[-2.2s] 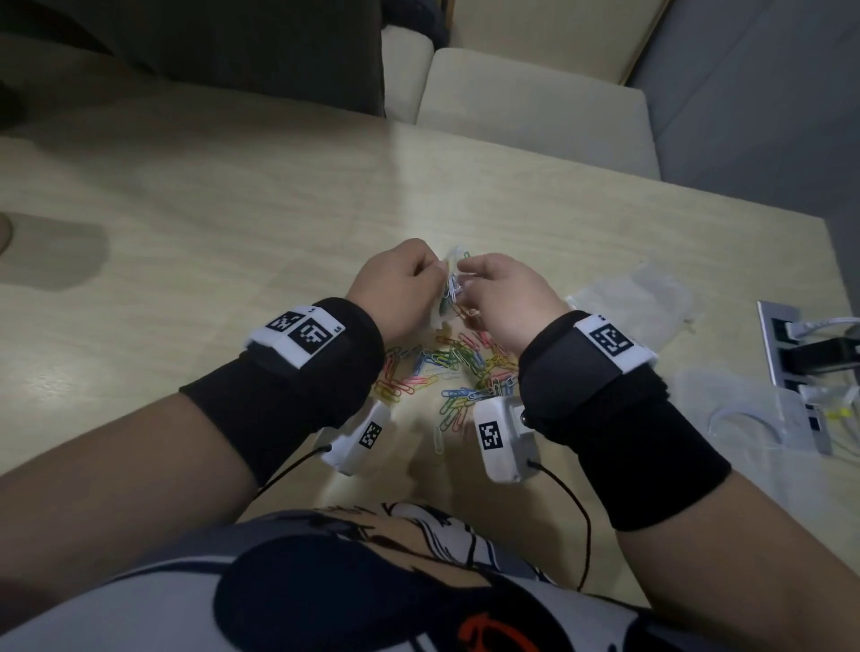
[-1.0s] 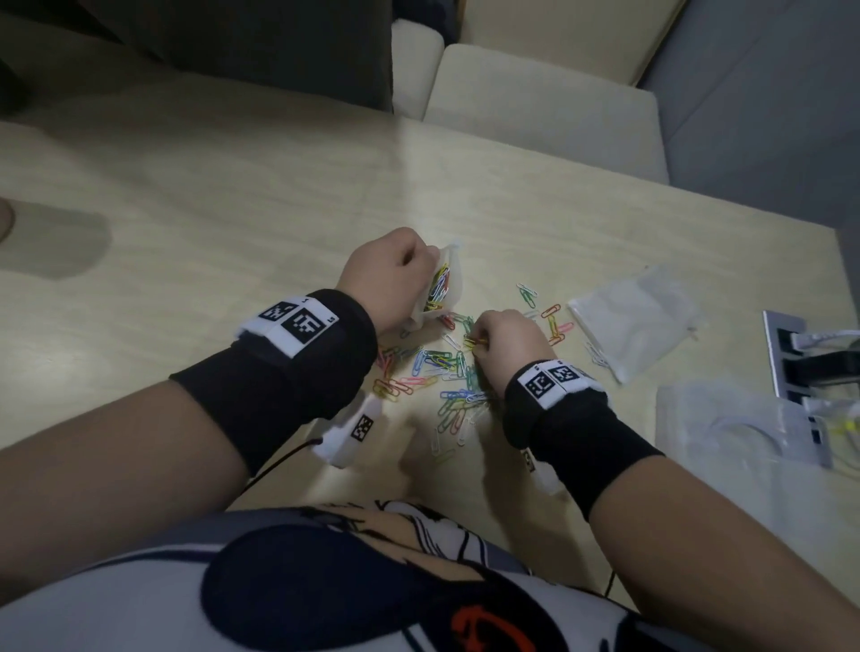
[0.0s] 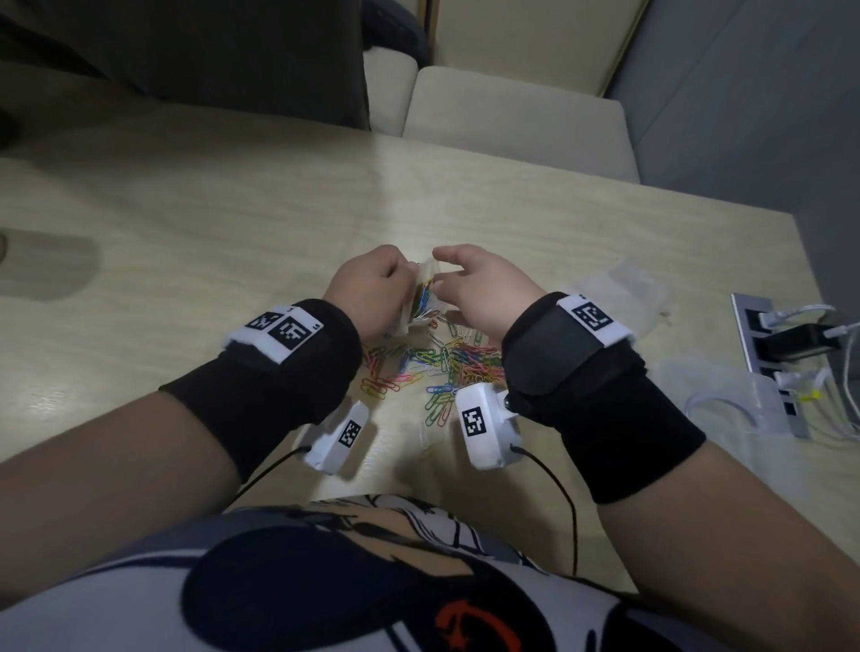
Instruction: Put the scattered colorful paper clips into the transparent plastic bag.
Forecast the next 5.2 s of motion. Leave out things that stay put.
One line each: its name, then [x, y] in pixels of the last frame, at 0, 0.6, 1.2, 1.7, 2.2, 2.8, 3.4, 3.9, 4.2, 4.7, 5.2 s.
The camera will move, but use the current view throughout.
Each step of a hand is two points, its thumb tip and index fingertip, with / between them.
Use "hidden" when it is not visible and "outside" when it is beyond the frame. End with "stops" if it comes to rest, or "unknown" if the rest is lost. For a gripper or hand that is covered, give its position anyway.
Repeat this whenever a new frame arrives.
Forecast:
small transparent plastic bag: [418, 298] [421, 295] [417, 296] [422, 297] [403, 291] [401, 288] [405, 291] [415, 295] [399, 291] [377, 280] [355, 277]
pile of colorful paper clips: [446, 364] [453, 366] [436, 363] [428, 366] [428, 366] [425, 356] [425, 367] [411, 360] stops
left hand: [411, 260]/[405, 287] [409, 258]/[403, 285] [404, 257]/[395, 281] [411, 260]/[400, 287] [387, 247]/[379, 274] [386, 243]/[376, 272] [392, 249]/[383, 275] [408, 258]/[395, 280] [393, 253]/[381, 277] [354, 210]/[350, 234] [333, 208]/[330, 231]
right hand: [433, 285]/[429, 251] [472, 403]/[503, 354] [463, 367]/[464, 353] [444, 298]/[452, 295] [426, 294]/[446, 273] [442, 366]/[473, 323] [467, 358]/[455, 356] [434, 290]/[439, 288] [409, 288]/[394, 278] [459, 270]/[441, 262] [442, 292]/[442, 275]

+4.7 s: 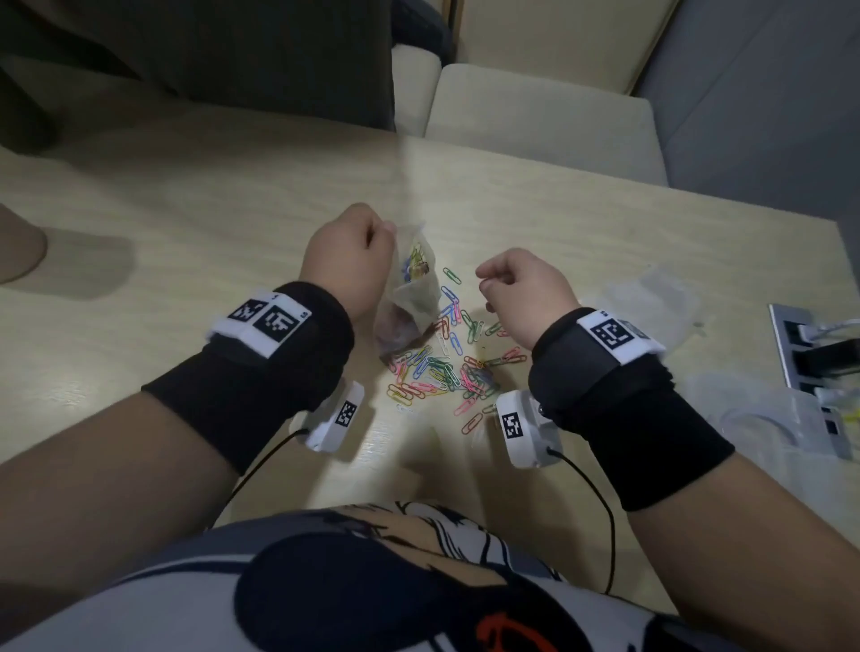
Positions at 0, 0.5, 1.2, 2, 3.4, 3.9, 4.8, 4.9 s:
small transparent plastic bag: [408, 288] [386, 284] [384, 284] [381, 277] [425, 293] [436, 296] [455, 306] [455, 307]
pile of colorful paper clips: [443, 363] [443, 363] [398, 364] [433, 369] [463, 376] [454, 379] [478, 388] [478, 388]
left hand: [389, 217]/[383, 241] [366, 214]/[362, 237] [354, 218]/[351, 243] [357, 221]/[354, 244] [411, 251]/[401, 277] [429, 257]/[417, 282] [450, 271]/[438, 294] [450, 272]/[439, 294]
right hand: [492, 278]/[473, 270] [471, 299]/[470, 280] [403, 372]/[393, 338] [413, 326]/[421, 279] [454, 408]/[477, 340] [482, 377]/[473, 360] [460, 297]/[461, 295] [457, 294]/[457, 297]

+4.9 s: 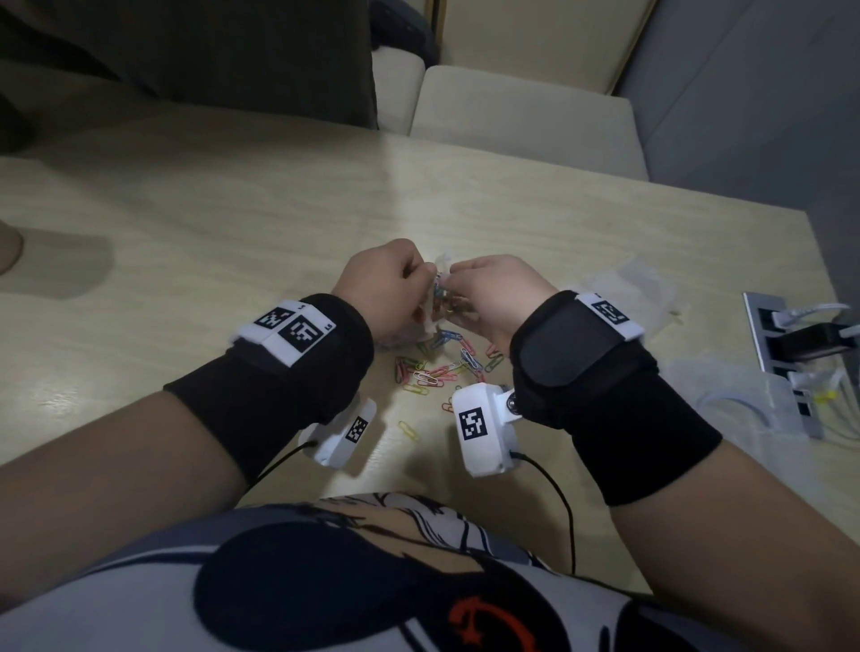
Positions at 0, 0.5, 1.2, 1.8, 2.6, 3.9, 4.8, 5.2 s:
small transparent plastic bag: [433, 296] [430, 296] [415, 286] [416, 284] [423, 288] [429, 298] [409, 287] [401, 282]
pile of colorful paper clips: [441, 366] [441, 366] [444, 360] [448, 355] [443, 360] [434, 383] [434, 383] [416, 369]
left hand: [427, 262]/[416, 283] [419, 251]/[408, 275] [403, 235]/[395, 259] [405, 237]/[397, 261] [411, 244]/[401, 269] [420, 259]/[407, 284] [389, 237]/[383, 264] [382, 229]/[376, 257]
right hand: [434, 283]/[434, 286] [481, 420]/[505, 364] [491, 328]/[535, 297] [472, 324]/[497, 284] [445, 383]/[471, 333] [452, 285]/[456, 281] [516, 442]/[540, 397] [454, 379]/[451, 359]

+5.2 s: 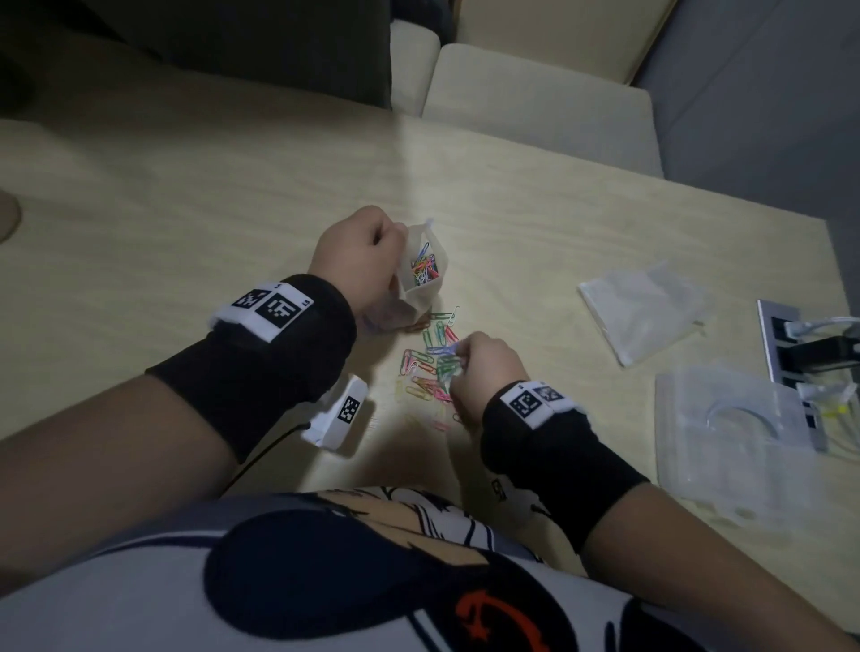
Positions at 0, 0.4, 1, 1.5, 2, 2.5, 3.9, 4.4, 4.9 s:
small transparent plastic bag: [418, 276] [411, 273] [442, 287] [456, 303] [456, 303] [437, 282] [466, 300] [470, 307] [461, 298]
pile of colorful paper clips: [431, 367] [416, 376] [436, 382] [453, 385] [453, 385] [443, 382] [500, 382] [501, 376] [501, 376]
left hand: [401, 220]/[394, 248] [395, 218]/[388, 248] [433, 245]/[425, 271] [453, 266]/[443, 291] [449, 265]/[439, 291] [424, 233]/[416, 261] [462, 260]/[449, 285] [469, 264]/[457, 289] [449, 252]/[439, 278]
right hand: [464, 375]/[461, 354] [412, 408]/[412, 328] [483, 356]/[477, 353] [476, 297]/[482, 294] [483, 302]/[489, 284] [465, 412]/[479, 374] [522, 335]/[520, 331] [485, 290]/[478, 279] [557, 376]/[565, 358]

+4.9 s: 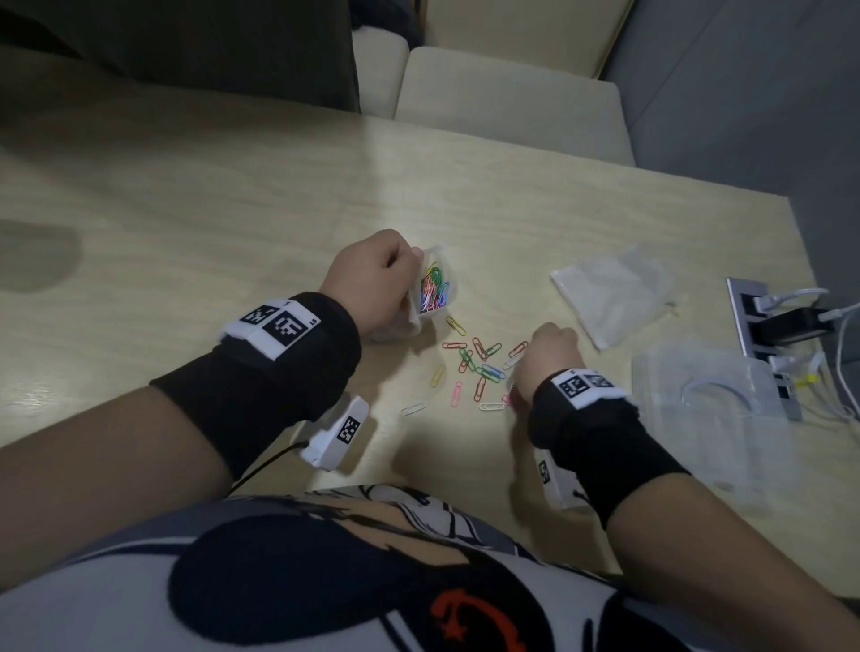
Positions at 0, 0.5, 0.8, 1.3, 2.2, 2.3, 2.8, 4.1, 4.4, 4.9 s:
small transparent plastic bag: [429, 292] [413, 288] [422, 289] [426, 290] [378, 262] [374, 263] [403, 271] [444, 305] [439, 306] [440, 311]
pile of colorful paper clips: [477, 367] [428, 378] [432, 388] [432, 388] [474, 375] [479, 373] [507, 364] [475, 359] [484, 365] [479, 367]
left hand: [414, 247]/[405, 273] [396, 234]/[389, 263] [410, 243]/[400, 271] [415, 245]/[407, 272] [352, 203]/[349, 236] [347, 202]/[345, 235] [384, 225]/[376, 250] [433, 256]/[422, 284] [427, 254]/[415, 283] [432, 256]/[424, 283]
right hand: [533, 364]/[541, 346] [436, 397]/[430, 362] [473, 377]/[459, 367] [479, 286]/[481, 278] [403, 334]/[397, 306] [384, 370]/[381, 325] [424, 436]/[412, 377] [496, 363]/[488, 354] [496, 325]/[497, 323] [450, 272]/[451, 261]

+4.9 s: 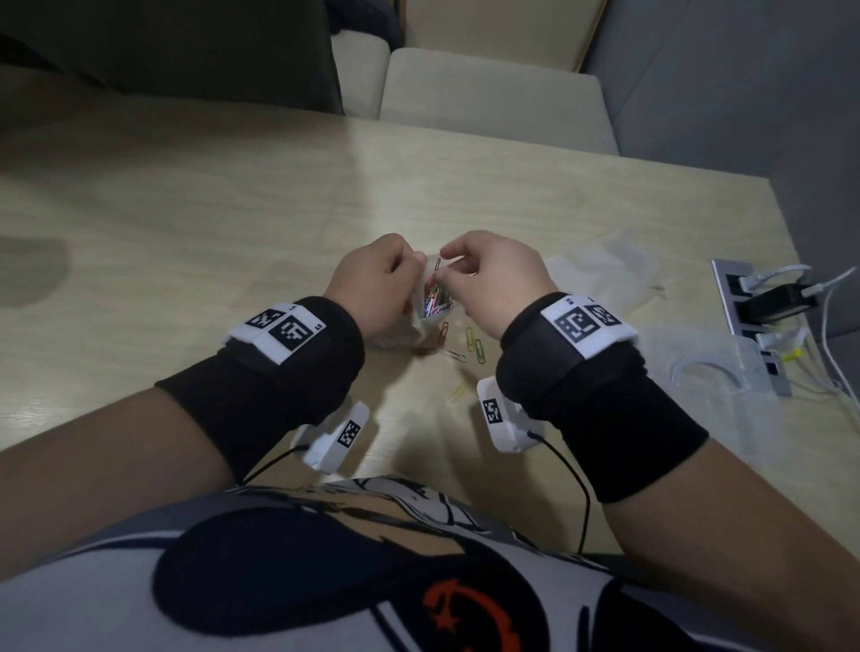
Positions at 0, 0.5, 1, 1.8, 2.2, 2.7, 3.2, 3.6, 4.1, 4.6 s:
small transparent plastic bag: [429, 302] [410, 286] [394, 279] [422, 287] [431, 292] [413, 284] [389, 273] [396, 275] [401, 281] [413, 288]
pile of colorful paper clips: [465, 350] [465, 350] [465, 350] [465, 350] [465, 350] [465, 350] [444, 344] [438, 367] [431, 392] [431, 392]
left hand: [418, 249]/[411, 276] [393, 233]/[387, 260] [374, 225]/[370, 255] [407, 233]/[399, 261] [421, 241]/[412, 267] [395, 229]/[389, 258] [365, 217]/[357, 250] [377, 223]/[374, 253] [380, 230]/[380, 258] [393, 242]/[389, 272]
right hand: [436, 263]/[437, 253] [474, 397]/[490, 366] [412, 365]/[419, 313] [475, 344]/[468, 344] [459, 260]/[461, 253] [491, 312]/[496, 288] [470, 327]/[469, 305] [422, 377]/[401, 340] [461, 373]/[447, 368] [475, 366]/[459, 362]

